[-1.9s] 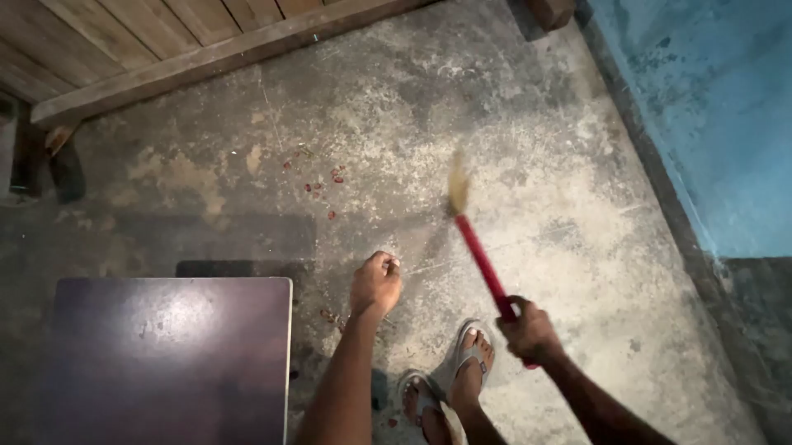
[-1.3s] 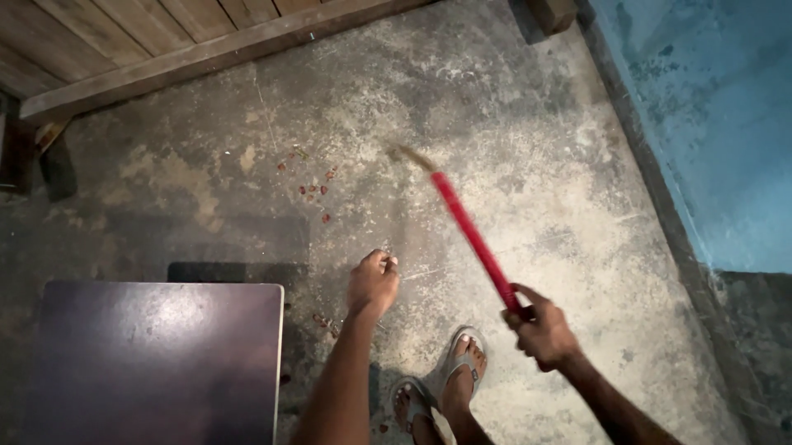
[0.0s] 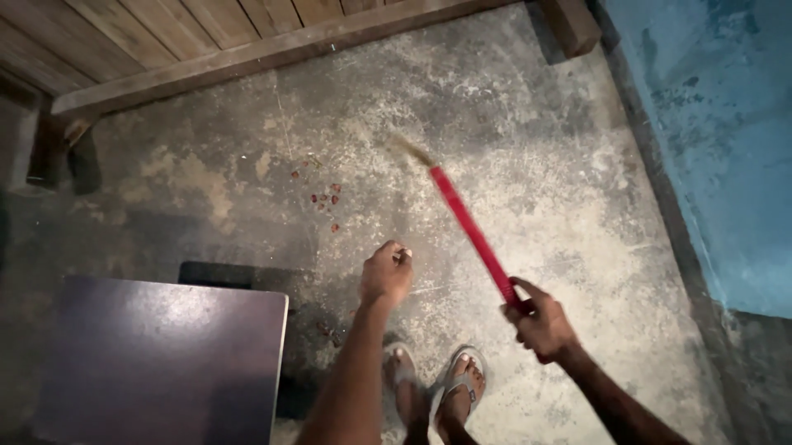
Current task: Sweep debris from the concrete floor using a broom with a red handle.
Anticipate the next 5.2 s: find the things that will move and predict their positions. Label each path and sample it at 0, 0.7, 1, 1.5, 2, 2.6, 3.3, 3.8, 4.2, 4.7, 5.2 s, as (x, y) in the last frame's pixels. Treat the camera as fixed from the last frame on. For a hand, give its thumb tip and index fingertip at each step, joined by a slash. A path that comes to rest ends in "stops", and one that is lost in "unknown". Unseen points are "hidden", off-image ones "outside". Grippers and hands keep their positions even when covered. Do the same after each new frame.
red-handled broom: (468, 225) (499, 246) (419, 257) (524, 222) (488, 238) (453, 220) (490, 225) (406, 235) (519, 176) (451, 205) (423, 198)
left hand: (408, 253)/(404, 252) (402, 249)/(398, 247) (402, 249)/(397, 248) (406, 246)/(401, 244) (402, 244)/(398, 240) (399, 237)/(395, 235) (386, 235)/(383, 232) (385, 230)/(382, 226) (383, 224)/(381, 221) stops
right hand: (505, 309)/(510, 280) (517, 311)/(523, 294) (457, 322)/(464, 293) (558, 310)/(559, 280) (508, 298)/(514, 281) (500, 301)/(499, 273) (514, 285)/(519, 269) (461, 306)/(456, 275) (535, 252)/(545, 229) (479, 267)/(482, 245) (470, 271)/(470, 246)

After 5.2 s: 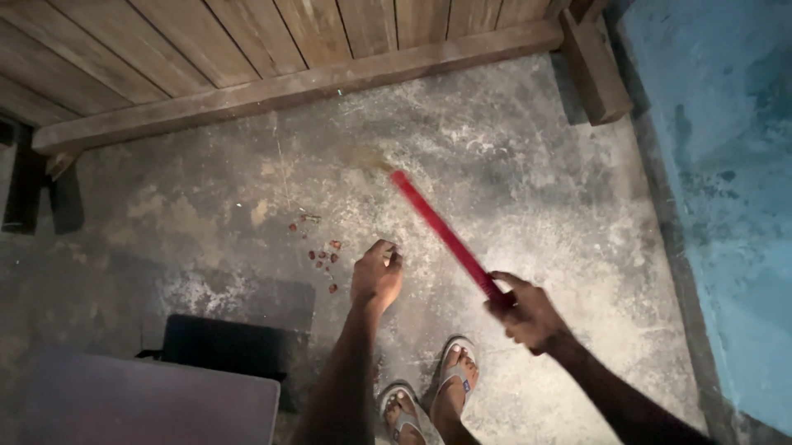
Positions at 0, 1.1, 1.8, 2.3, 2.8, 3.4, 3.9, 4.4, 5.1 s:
red-handled broom: (442, 229) (418, 223) (536, 214) (405, 231) (526, 184) (407, 208) (444, 187) (517, 180) (423, 185)
left hand: (399, 252)/(395, 247) (391, 240)/(388, 235) (391, 230)/(388, 227) (376, 229)/(374, 225) (374, 222)/(370, 217) (367, 217)/(365, 214) (364, 211)/(362, 207) (368, 214)/(368, 214) (360, 201)/(361, 201)
right hand: (486, 308)/(487, 281) (458, 289)/(456, 273) (547, 276)/(555, 273) (444, 297)/(444, 276) (532, 262)/(539, 248) (442, 269)/(446, 256) (473, 272)/(481, 252) (526, 241)/(534, 238) (459, 264)/(457, 248)

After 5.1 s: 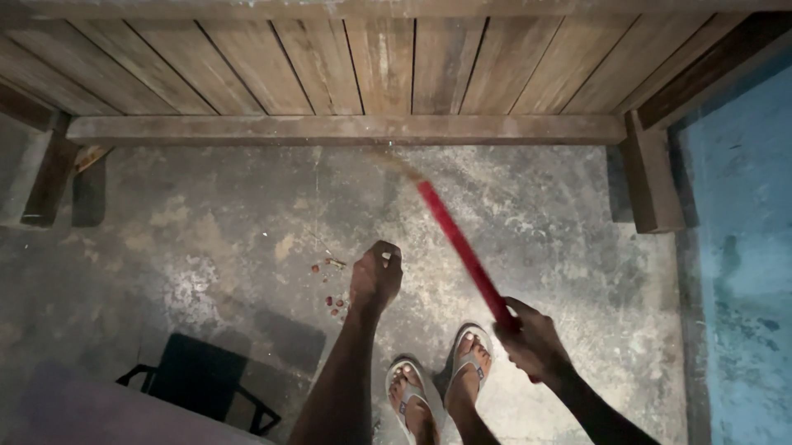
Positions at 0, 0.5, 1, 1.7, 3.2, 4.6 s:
red-handled broom: (458, 241) (535, 222) (446, 199) (426, 216) (362, 263) (322, 243)
left hand: (394, 252)/(395, 251) (377, 249)/(375, 248) (367, 254)/(367, 252) (357, 257)/(357, 256) (315, 288)/(314, 286) (299, 292)/(300, 289)
right hand: (493, 326)/(489, 306) (542, 279)/(548, 278) (467, 248)/(473, 244) (474, 285)/(468, 270) (415, 300)/(419, 296) (372, 277)/(373, 272)

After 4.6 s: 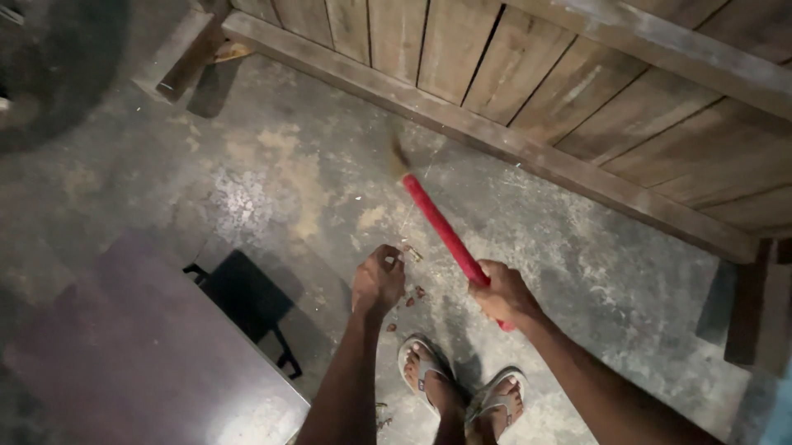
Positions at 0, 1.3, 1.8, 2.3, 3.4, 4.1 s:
red-handled broom: (439, 224) (457, 210) (389, 216) (423, 205) (439, 253) (433, 312)
left hand: (401, 260)/(400, 256) (366, 253)/(366, 252) (353, 251)/(353, 249) (357, 250)/(358, 250) (386, 327)/(381, 323) (404, 359)/(400, 353)
right hand: (471, 284)/(472, 277) (478, 277)/(477, 273) (449, 272)/(447, 265) (464, 247)/(461, 239) (497, 302)/(493, 296) (480, 350)/(488, 352)

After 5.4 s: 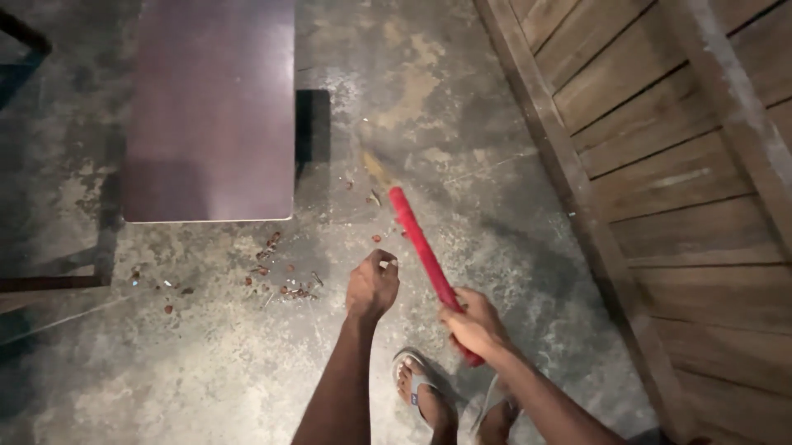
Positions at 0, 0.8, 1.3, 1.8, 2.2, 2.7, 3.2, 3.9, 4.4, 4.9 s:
red-handled broom: (418, 241) (468, 228) (557, 165) (497, 169) (524, 195) (545, 291) (567, 221) (537, 268) (533, 205) (523, 332)
left hand: (393, 263)/(390, 260) (409, 247)/(406, 244) (463, 223)/(456, 222) (451, 251)/(445, 248) (476, 290)/(469, 288) (506, 302)/(498, 303) (517, 301)/(510, 300) (518, 301)/(510, 300) (517, 310)/(510, 310) (508, 332)/(499, 330)
right hand: (439, 307)/(441, 309) (501, 277)/(503, 280) (574, 213)/(578, 218) (543, 217)/(543, 218) (575, 237)/(583, 240) (650, 287)/(620, 269) (658, 228)/(621, 213) (633, 266)/(602, 247) (613, 232)/(593, 209) (609, 323)/(571, 307)

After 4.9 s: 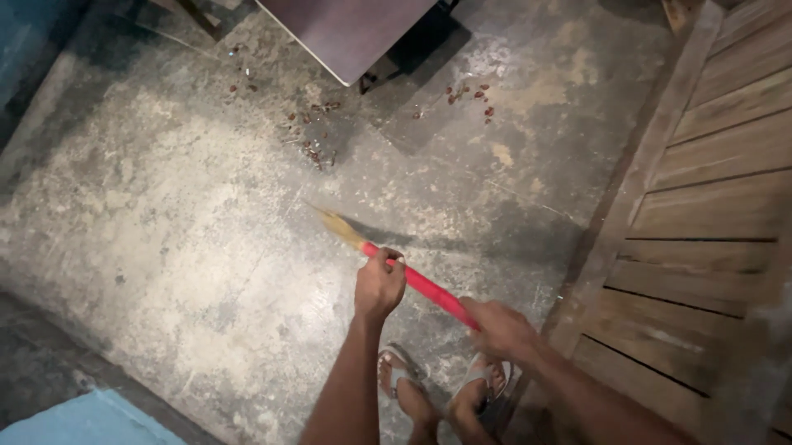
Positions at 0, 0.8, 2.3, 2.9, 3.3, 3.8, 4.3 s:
red-handled broom: (412, 278) (411, 235) (373, 192) (378, 211) (403, 191) (303, 226) (369, 180)
left hand: (401, 260)/(398, 256) (363, 256)/(363, 254) (321, 238)/(320, 237) (314, 235)/(315, 234) (318, 233)/(316, 233) (307, 232)/(306, 232) (299, 237)/(298, 237)
right hand: (472, 333)/(461, 299) (446, 308)/(451, 275) (408, 262)/(413, 237) (415, 251)/(412, 230) (429, 244)/(436, 230) (360, 275)/(355, 247) (404, 226)/(407, 208)

